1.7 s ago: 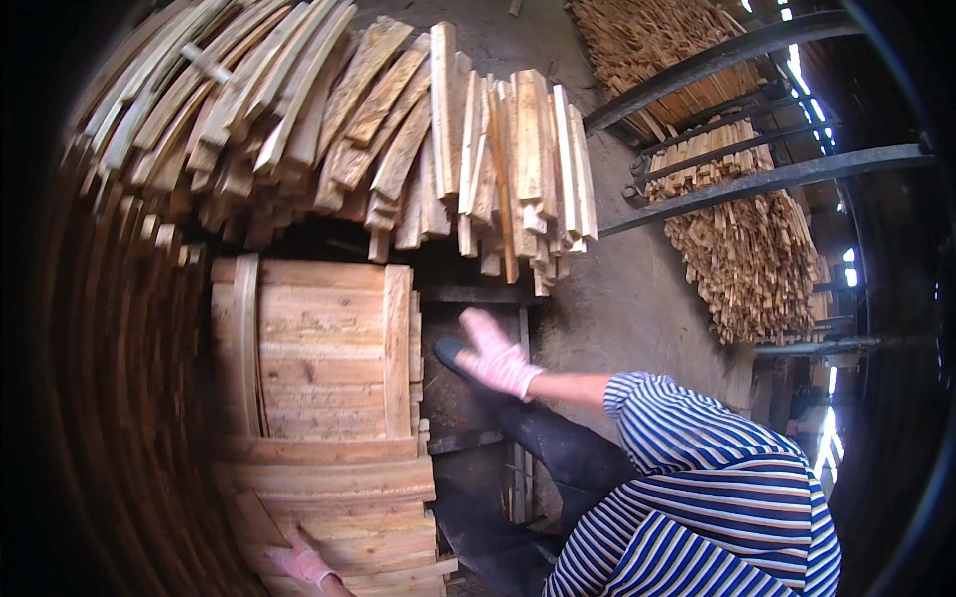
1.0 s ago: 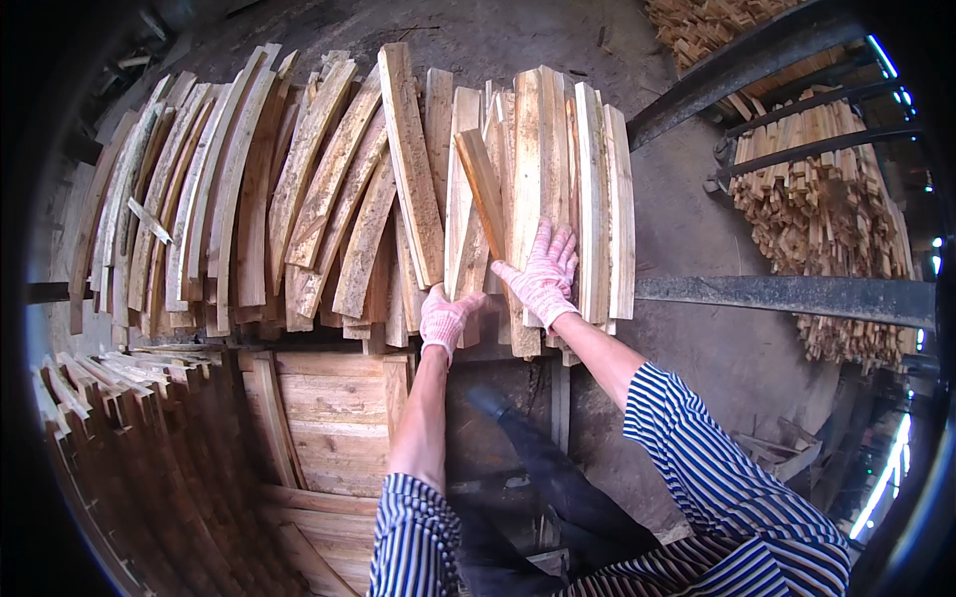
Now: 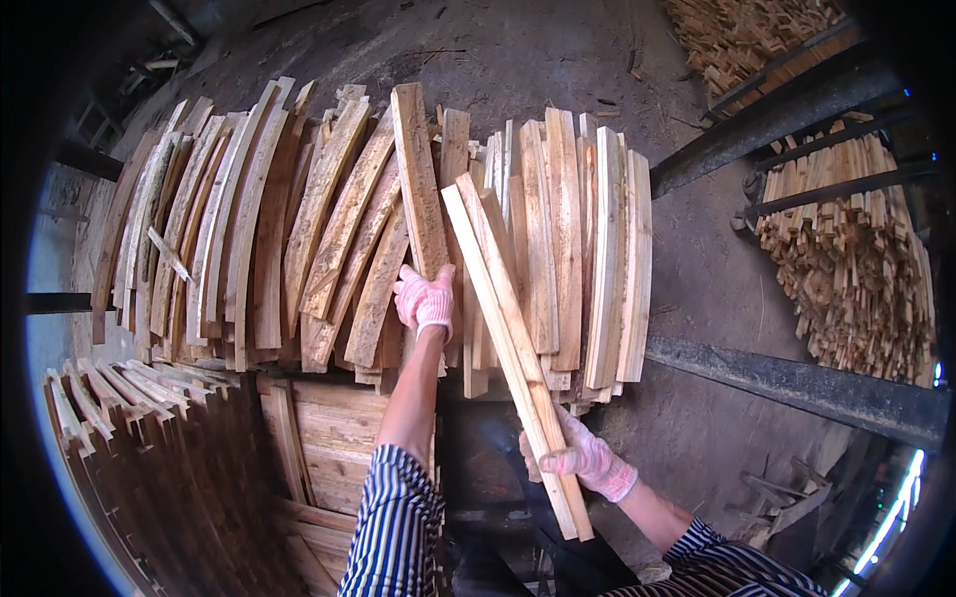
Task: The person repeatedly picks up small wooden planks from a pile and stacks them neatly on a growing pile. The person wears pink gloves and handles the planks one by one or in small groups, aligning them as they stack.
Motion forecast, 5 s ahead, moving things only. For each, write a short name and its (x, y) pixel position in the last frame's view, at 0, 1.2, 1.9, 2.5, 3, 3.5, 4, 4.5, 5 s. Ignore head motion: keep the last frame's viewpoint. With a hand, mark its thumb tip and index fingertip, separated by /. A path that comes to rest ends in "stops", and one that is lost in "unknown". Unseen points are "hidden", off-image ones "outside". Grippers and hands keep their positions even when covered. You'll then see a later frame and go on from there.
bunch of pale wooden planks: (515, 355) (279, 535) (293, 557) (336, 557) (337, 539) (338, 516) (338, 516) hidden hidden
thick brown wooden plank: (421, 182) (233, 482) (280, 542) (315, 534) (316, 504) (344, 461) (341, 487) hidden hidden
bunch of rough wooden planks: (363, 239) (363, 239) (363, 239) (363, 239) (363, 239) (363, 239) (363, 239) (386, 227) (377, 230)
left hand: (452, 275)/(406, 272) (317, 550)/(291, 497) (330, 554)/(326, 539) (337, 554)/(349, 534) (329, 541)/(346, 523) (340, 549)/(323, 554) (321, 550)/(299, 550) (339, 340)/(301, 317) (336, 328)/(321, 312)
right hand: (543, 467)/(525, 411) (370, 574)/(342, 498) (345, 579)/(319, 530) (353, 565)/(336, 530) (329, 515)/(313, 485) (334, 485)/(326, 455) (363, 471)/(379, 439) (364, 319)/(402, 309) (377, 347)/(401, 327)

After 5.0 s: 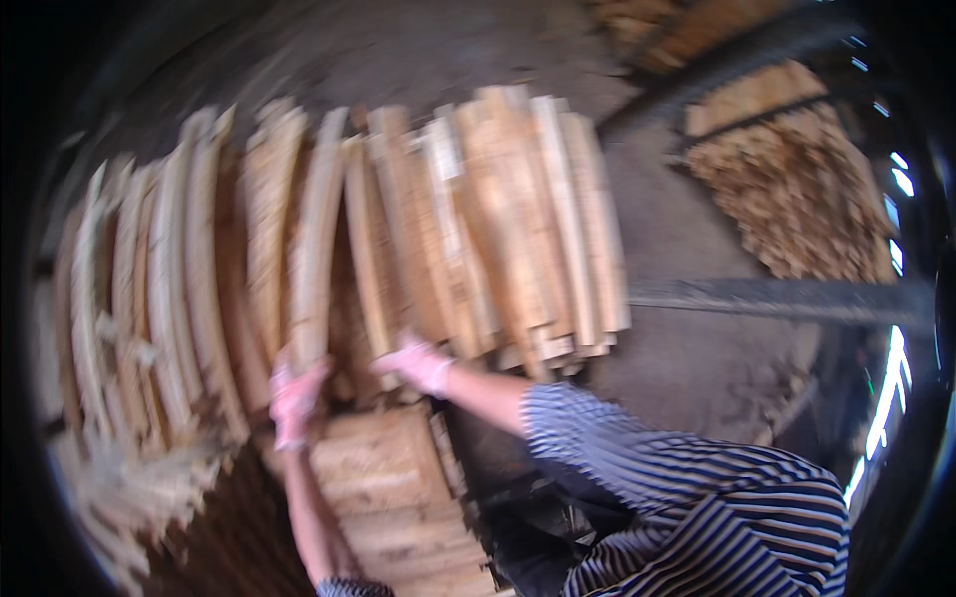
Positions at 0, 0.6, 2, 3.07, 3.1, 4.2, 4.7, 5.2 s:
bunch of rough wooden planks: (338, 254) (388, 286) outside (374, 580) (373, 579) (360, 517) stops
left hand: (327, 368)/(304, 356) (426, 352)/(411, 349) outside/(425, 587) (366, 551)/(380, 523) (364, 549)/(376, 521) (420, 529)/(365, 529) (384, 471)/(382, 470) (403, 377)/(422, 368)
right hand: (372, 372)/(386, 343) (457, 370)/(436, 363) outside/(378, 576) (403, 550)/(363, 523) (401, 548)/(360, 522) (368, 500)/(343, 473) (411, 417)/(425, 383) (426, 360)/(470, 325)

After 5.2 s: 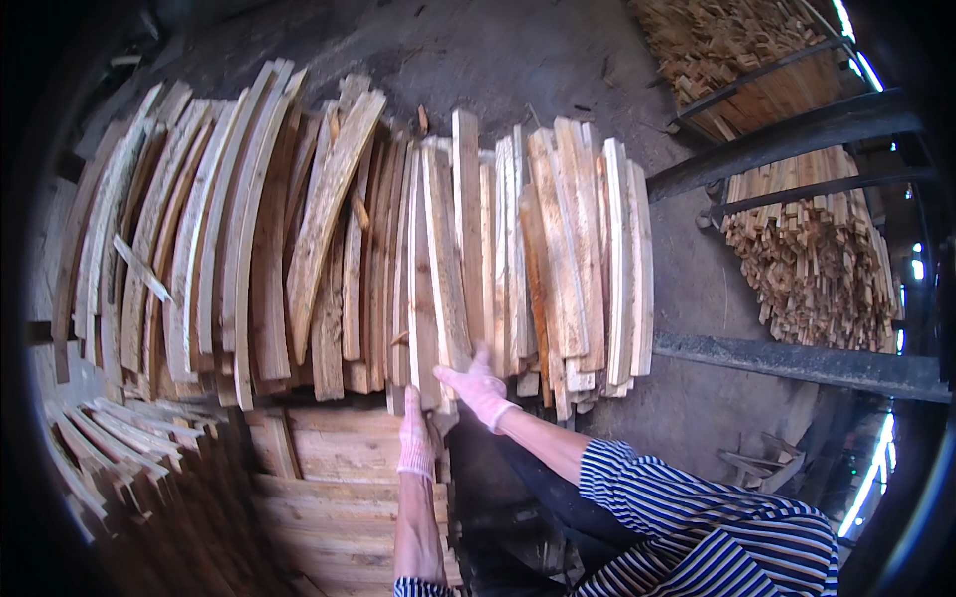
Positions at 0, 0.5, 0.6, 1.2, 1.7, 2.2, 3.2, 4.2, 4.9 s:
bunch of light wooden planks: (435, 276) (486, 271) (484, 315) (453, 456) outside (321, 580) (356, 526) (349, 450) (362, 464)
single pale wooden plank: hidden hidden hidden hidden hidden hidden (247, 290) (247, 290) (243, 226)
left hand: (422, 379)/(440, 375) (484, 326)/(489, 322) (487, 383)/(496, 374) (480, 557)/(464, 528) outside outside/(355, 596) (335, 550)/(351, 516) (392, 512)/(328, 505) (271, 358)/(236, 353)
right hand: (451, 367)/(499, 343) (497, 353)/(487, 352) (514, 384)/(488, 389) (481, 545)/(457, 525) outside (402, 592)/(363, 556) (385, 562)/(355, 521) (346, 447)/(335, 431) (409, 434)/(406, 395)

